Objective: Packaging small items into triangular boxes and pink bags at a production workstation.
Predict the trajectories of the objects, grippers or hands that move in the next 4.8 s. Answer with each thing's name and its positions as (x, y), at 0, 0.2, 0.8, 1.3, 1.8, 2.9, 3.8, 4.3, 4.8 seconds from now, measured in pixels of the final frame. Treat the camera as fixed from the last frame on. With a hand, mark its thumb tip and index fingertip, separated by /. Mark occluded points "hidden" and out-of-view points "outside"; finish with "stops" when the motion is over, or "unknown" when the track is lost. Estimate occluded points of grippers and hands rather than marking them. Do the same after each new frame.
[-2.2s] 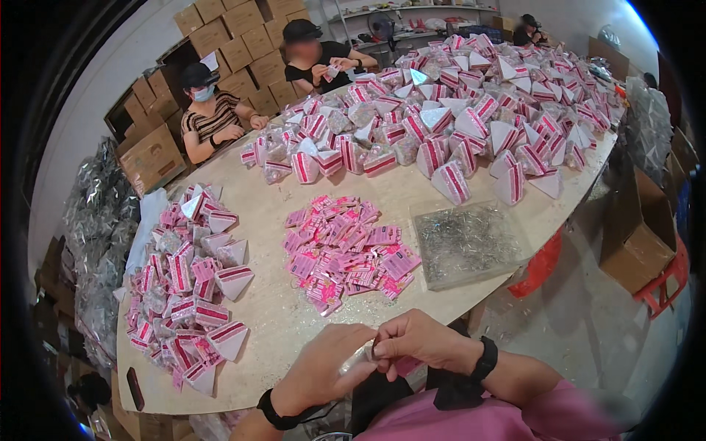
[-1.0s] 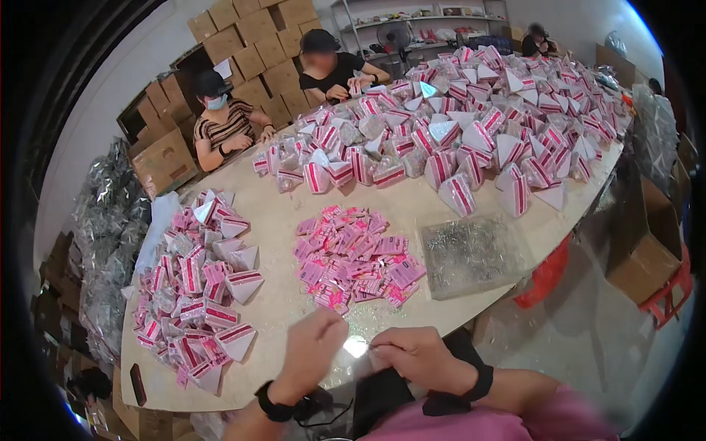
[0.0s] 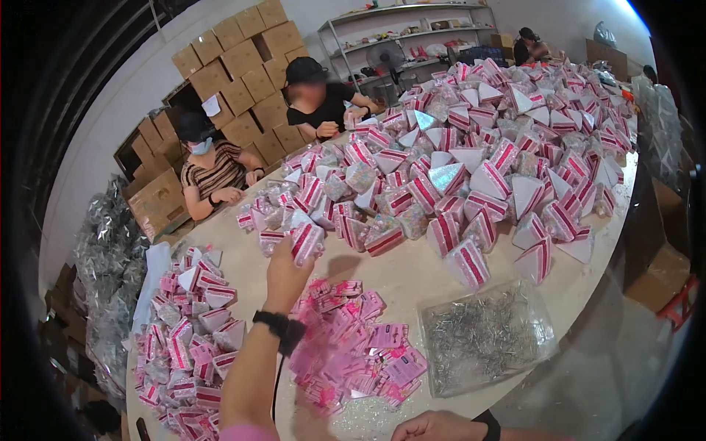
triangular cake-shaped packet with pink stripes: (306, 240) (279, 288) (286, 430) (275, 440) outside outside outside (287, 438) (299, 438)
left hand: (307, 257)/(292, 238) (271, 302)/(272, 290) outside/(311, 410) outside/(283, 413) outside/(282, 415) outside/(281, 419) outside/(281, 419) (334, 440)/(279, 423) (343, 439)/(302, 419)
right hand: outside (405, 436)/(395, 439) outside outside outside outside outside outside/(334, 440) (347, 438)/(338, 426)

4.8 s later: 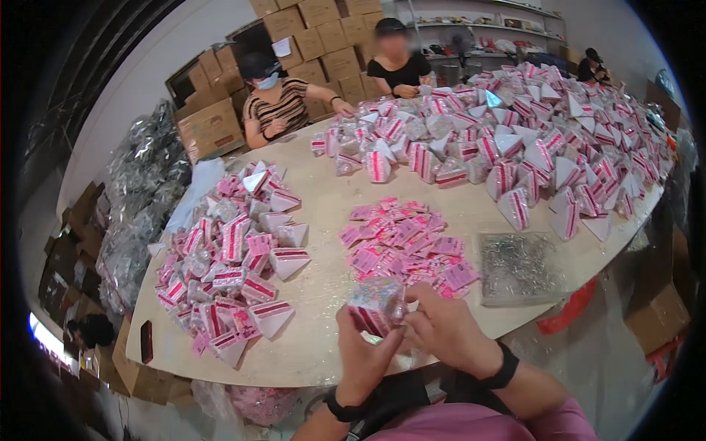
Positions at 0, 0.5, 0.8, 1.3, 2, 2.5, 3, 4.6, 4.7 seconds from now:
triangular cake-shaped packet with pink stripes: (376, 305) (271, 255) hidden hidden hidden hidden hidden hidden hidden
pink paper tag: hidden hidden hidden hidden (372, 271) (383, 270) (395, 283) (460, 341) (459, 341)
pink paper tag with barcode: hidden hidden hidden hidden hidden (401, 292) (423, 305) stops
small metal pin: hidden hidden hidden hidden (518, 246) (514, 250) (493, 267) (439, 305) (439, 305)
left hand: (400, 328)/(364, 305) (275, 274)/(275, 265) (262, 274)/(255, 261) (375, 301)/(385, 273) (384, 287)/(380, 260) (387, 279)/(382, 263) (398, 299)/(389, 272) (440, 311)/(433, 308) (439, 309)/(430, 309)
right hand: (414, 316)/(409, 301) (412, 308)/(410, 285) (482, 278)/(478, 275) (519, 279)/(514, 268) (523, 250)/(524, 246) (519, 252)/(517, 251) (496, 266)/(497, 264) (447, 297)/(442, 302) (445, 298)/(441, 304)

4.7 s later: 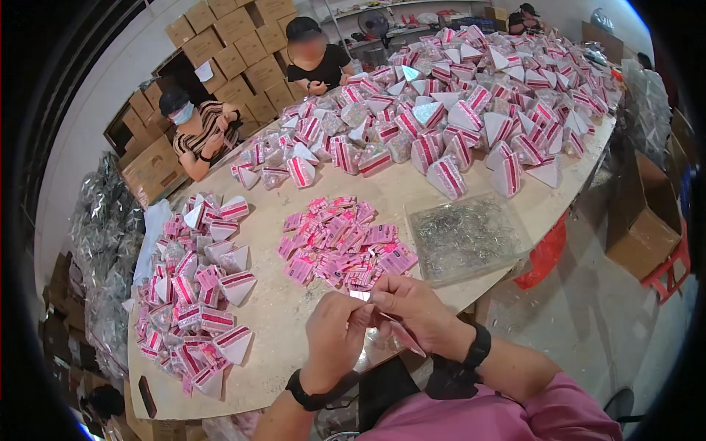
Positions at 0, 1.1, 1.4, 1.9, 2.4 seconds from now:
pink paper tag: (402, 334) (426, 353) (435, 355) hidden hidden
left hand: (371, 306)/(362, 308) (396, 346)/(394, 305) (389, 358)/(388, 335) (381, 349)/(377, 345) (378, 338)/(380, 350)
right hand: (373, 294)/(373, 300) (381, 326)/(380, 331) (388, 338)/(390, 344) (381, 353)/(377, 336) (391, 346)/(388, 341)

